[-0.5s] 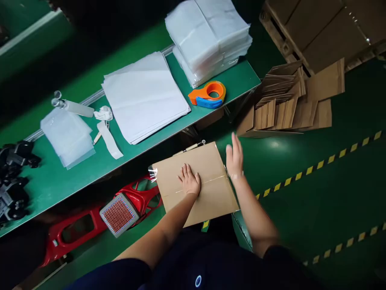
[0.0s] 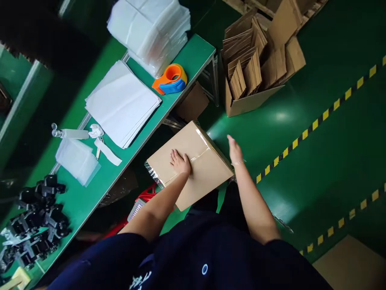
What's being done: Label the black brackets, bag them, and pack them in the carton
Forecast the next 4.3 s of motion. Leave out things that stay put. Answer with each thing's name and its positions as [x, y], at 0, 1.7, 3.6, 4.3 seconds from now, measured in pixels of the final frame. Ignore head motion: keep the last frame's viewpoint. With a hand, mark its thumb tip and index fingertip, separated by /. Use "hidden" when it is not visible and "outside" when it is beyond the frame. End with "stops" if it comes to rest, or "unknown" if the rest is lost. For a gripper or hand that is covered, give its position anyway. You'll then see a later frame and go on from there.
left hand: [184, 156]/[175, 149] [163, 189]/[162, 184] [188, 203]/[185, 201] [184, 197]/[183, 190]
right hand: [232, 141]/[227, 141] [192, 147]/[186, 140] [152, 161]/[152, 153] [151, 162]/[155, 159]

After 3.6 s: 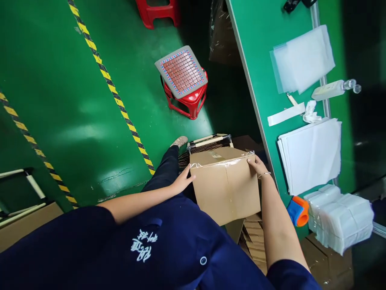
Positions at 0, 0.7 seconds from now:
left hand: [193, 176]/[192, 165] [195, 163]/[199, 160]
right hand: [249, 160]/[252, 153] [245, 149]/[244, 151]

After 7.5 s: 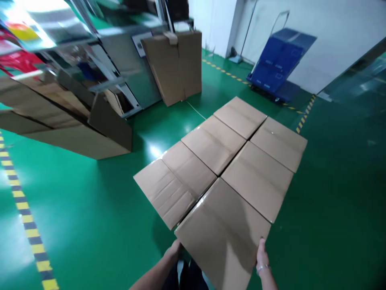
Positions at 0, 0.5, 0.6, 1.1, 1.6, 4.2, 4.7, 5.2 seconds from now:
taped brown cardboard carton: [135, 275] [95, 267] [95, 267] hidden hidden hidden hidden hidden
folding brown cardboard carton: [176, 68] [176, 68] [176, 68] [176, 68] [176, 68] hidden hidden outside

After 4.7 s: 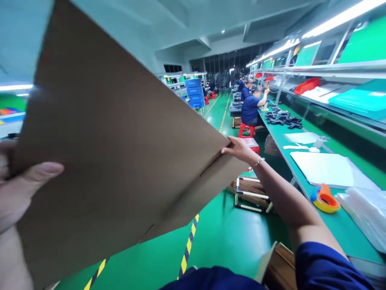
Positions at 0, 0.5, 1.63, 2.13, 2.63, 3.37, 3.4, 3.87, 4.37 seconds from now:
folding brown cardboard carton: [124, 153] [234, 153] [261, 153] [263, 157] [252, 163] [249, 166] [248, 164] [253, 167] [253, 170]
right hand: [219, 150]/[226, 147] [236, 138]/[241, 138] [251, 138]/[253, 139] [263, 147]/[269, 152] [251, 153]/[265, 154] unknown

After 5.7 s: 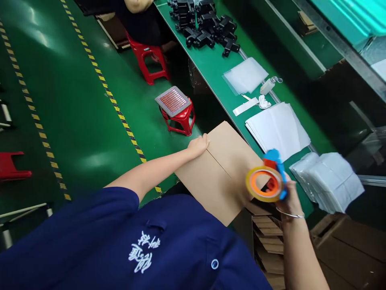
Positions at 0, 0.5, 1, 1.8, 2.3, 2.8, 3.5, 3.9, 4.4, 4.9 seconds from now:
orange and blue tape dispenser: hidden [226, 161] [224, 159] [220, 160] [222, 160] [219, 161] [216, 159] [216, 159] [215, 160] [258, 208]
left hand: [209, 141]/[205, 137] [202, 134]/[203, 130] [213, 142]/[209, 145] [182, 118]/[176, 117] [202, 143]/[202, 144] [213, 142]/[213, 137] [208, 140]/[210, 136] stops

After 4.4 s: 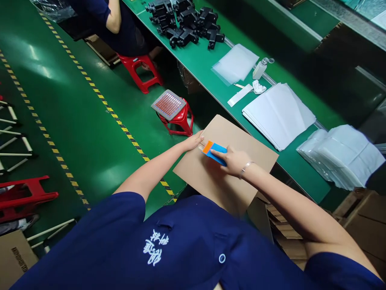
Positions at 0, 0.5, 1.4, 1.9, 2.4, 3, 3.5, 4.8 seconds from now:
orange and blue tape dispenser: [216, 154] [268, 196] [289, 218] [251, 188] [269, 213] [257, 228] [255, 223] [213, 287]
left hand: [204, 136]/[207, 131] [206, 138]/[207, 132] [258, 189]/[269, 183] [247, 194]/[245, 191] [274, 203]/[273, 198] [289, 229]/[275, 222] [288, 153]/[283, 152] [212, 220]/[224, 240]
right hand: [222, 167]/[214, 151] [281, 210]/[268, 195] [306, 238]/[296, 220] [261, 201]/[253, 188] [273, 221]/[275, 210] [254, 240]/[266, 233] [255, 235]/[270, 226] outside

